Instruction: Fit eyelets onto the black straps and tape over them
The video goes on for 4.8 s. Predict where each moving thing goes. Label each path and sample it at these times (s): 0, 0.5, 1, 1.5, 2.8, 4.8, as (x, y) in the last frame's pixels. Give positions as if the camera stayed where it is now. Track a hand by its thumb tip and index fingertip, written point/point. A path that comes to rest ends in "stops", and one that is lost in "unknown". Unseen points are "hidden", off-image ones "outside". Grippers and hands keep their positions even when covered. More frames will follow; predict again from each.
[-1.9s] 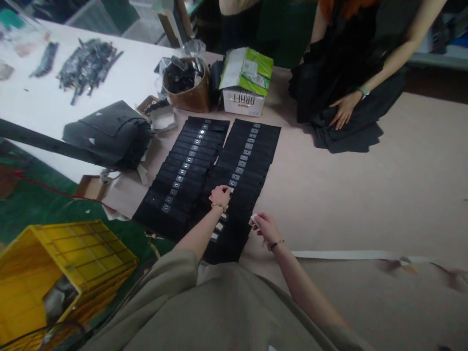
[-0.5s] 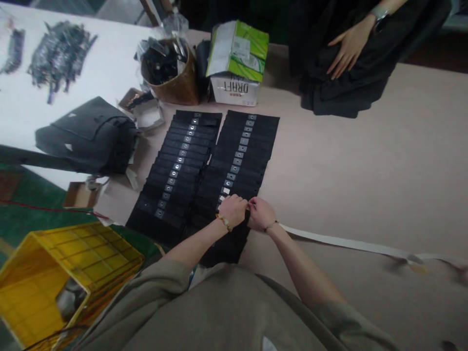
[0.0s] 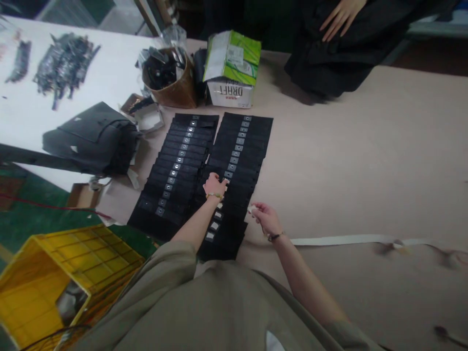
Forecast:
long strip of double-sided tape: (336, 240) (341, 246) (334, 228) (336, 224) (338, 220) (354, 223)
left hand: (225, 180)/(221, 177) (240, 211)/(244, 207) (229, 174)/(229, 176) (249, 193)/(249, 192) (249, 185)/(249, 186) (226, 206)/(225, 204)
right hand: (252, 210)/(250, 206) (245, 212)/(242, 213) (255, 190)/(253, 191) (247, 193)/(250, 198) (248, 185)/(251, 191) (414, 250)/(421, 256)

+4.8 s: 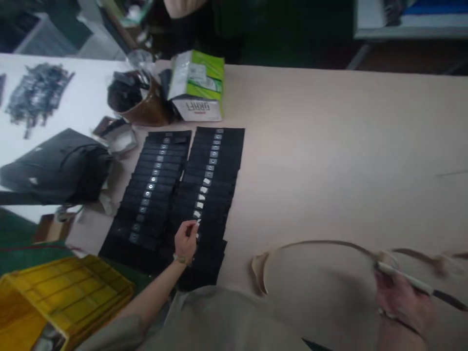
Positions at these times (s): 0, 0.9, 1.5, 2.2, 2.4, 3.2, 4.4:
long strip of double-sided tape: (325, 243) (325, 243) (325, 243) (325, 243) (325, 243) (325, 243) (351, 254)
small hammer: (417, 284) (223, 154) (218, 162) (219, 169) (213, 178) (223, 179) (282, 198)
small white tape piece: (198, 222) (178, 227) (178, 227) (173, 228) (174, 228) (180, 220) hidden
left hand: (197, 226)/(197, 224) (174, 234)/(175, 232) (174, 233)/(175, 231) (170, 233)/(171, 232) (171, 233)/(171, 232) (177, 223)/(179, 222) (236, 223)/(238, 216)
right hand: (387, 260)/(395, 265) (211, 156)/(213, 155) (205, 160)/(207, 159) (201, 170)/(204, 169) (201, 177)/(203, 177) (207, 180)/(209, 178) (263, 252)/(262, 252)

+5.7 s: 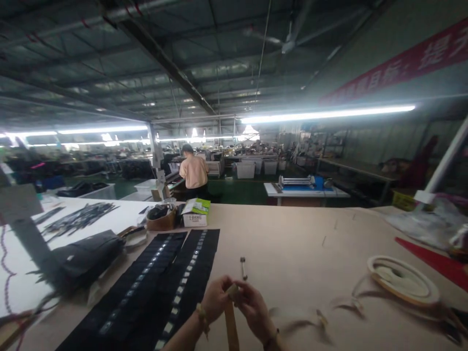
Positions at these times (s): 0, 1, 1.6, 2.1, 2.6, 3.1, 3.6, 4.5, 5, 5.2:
long strip of double-sided tape: (303, 324) (289, 285) (315, 261) (246, 255) (234, 247) (235, 245) (240, 247) (235, 237) (236, 239) (232, 234)
small white tape piece: hidden hidden hidden (197, 277) (195, 250) stops
left hand: (239, 289)/(235, 289) (220, 286)/(223, 289) (225, 294)/(225, 296) (192, 268)/(192, 272) (192, 248)/(193, 250) (212, 271)/(215, 273) (198, 243)/(198, 246) (214, 265)/(214, 269) (197, 238)/(195, 237) (210, 245)/(211, 244)
right hand: (233, 298)/(230, 285) (222, 288)/(225, 297) (224, 295)/(225, 300) (219, 274)/(220, 280) (214, 273)/(216, 284) (211, 268)/(212, 278) (225, 264)/(225, 273) (215, 261)/(216, 268) (222, 259)/(223, 265) (217, 254)/(220, 262)

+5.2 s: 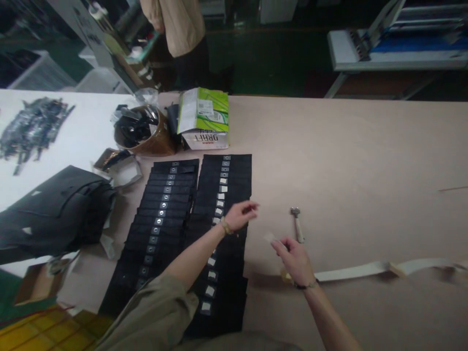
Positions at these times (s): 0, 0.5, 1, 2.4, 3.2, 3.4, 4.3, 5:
long strip of double-sided tape: (355, 272) (359, 280) (349, 259) (355, 252) (349, 254) (351, 247) hidden (354, 269)
small white tape piece: hidden hidden hidden hidden hidden hidden (260, 183) (234, 166)
left hand: (251, 207)/(252, 201) (264, 237)/(265, 237) (222, 173)/(218, 169) (256, 196)/(256, 191) unknown
right hand: (273, 240)/(277, 249) (275, 240)/(272, 246) (274, 232)/(273, 233) (275, 225)/(277, 231) (284, 220)/(284, 223) (277, 219)/(275, 219) unknown

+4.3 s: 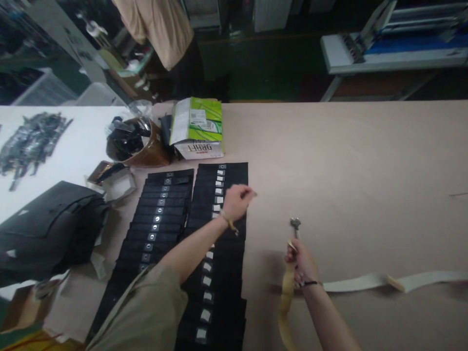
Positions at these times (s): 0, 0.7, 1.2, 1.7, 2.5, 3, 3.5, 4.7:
long strip of double-sided tape: hidden (361, 291) (400, 339) outside outside outside outside outside
small white tape piece: (254, 194) (228, 174) (216, 165) stops
left hand: (251, 194)/(251, 196) (231, 170)/(229, 160) (227, 193)/(226, 178) (225, 224)/(221, 206) (218, 305)/(215, 275) outside/(213, 329) outside outside

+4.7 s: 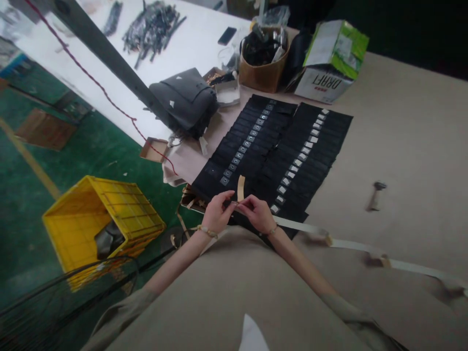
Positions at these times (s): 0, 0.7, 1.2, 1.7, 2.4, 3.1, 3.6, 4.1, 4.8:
long strip of double-sided tape: (344, 244) (329, 224) (417, 257) (410, 289) (342, 268) (350, 269) (350, 267) (364, 283) (369, 285)
small hammer: (376, 196) (376, 196) (376, 196) (345, 206) (222, 179) (227, 163) (215, 168) (272, 193) (367, 236)
left hand: (234, 204)/(235, 200) (235, 192)/(235, 195) (351, 207)/(346, 203) (348, 207)/(344, 209) (224, 179)/(222, 177) (228, 165)/(225, 162) (221, 170)/(220, 167) unknown
right hand: (238, 206)/(240, 207) (237, 194)/(236, 198) (322, 238)/(314, 241) (326, 262)/(316, 263) (270, 227)/(268, 229) (278, 226)/(275, 228) (279, 225)/(276, 228) (285, 236)/(279, 237) (263, 228)/(262, 232)

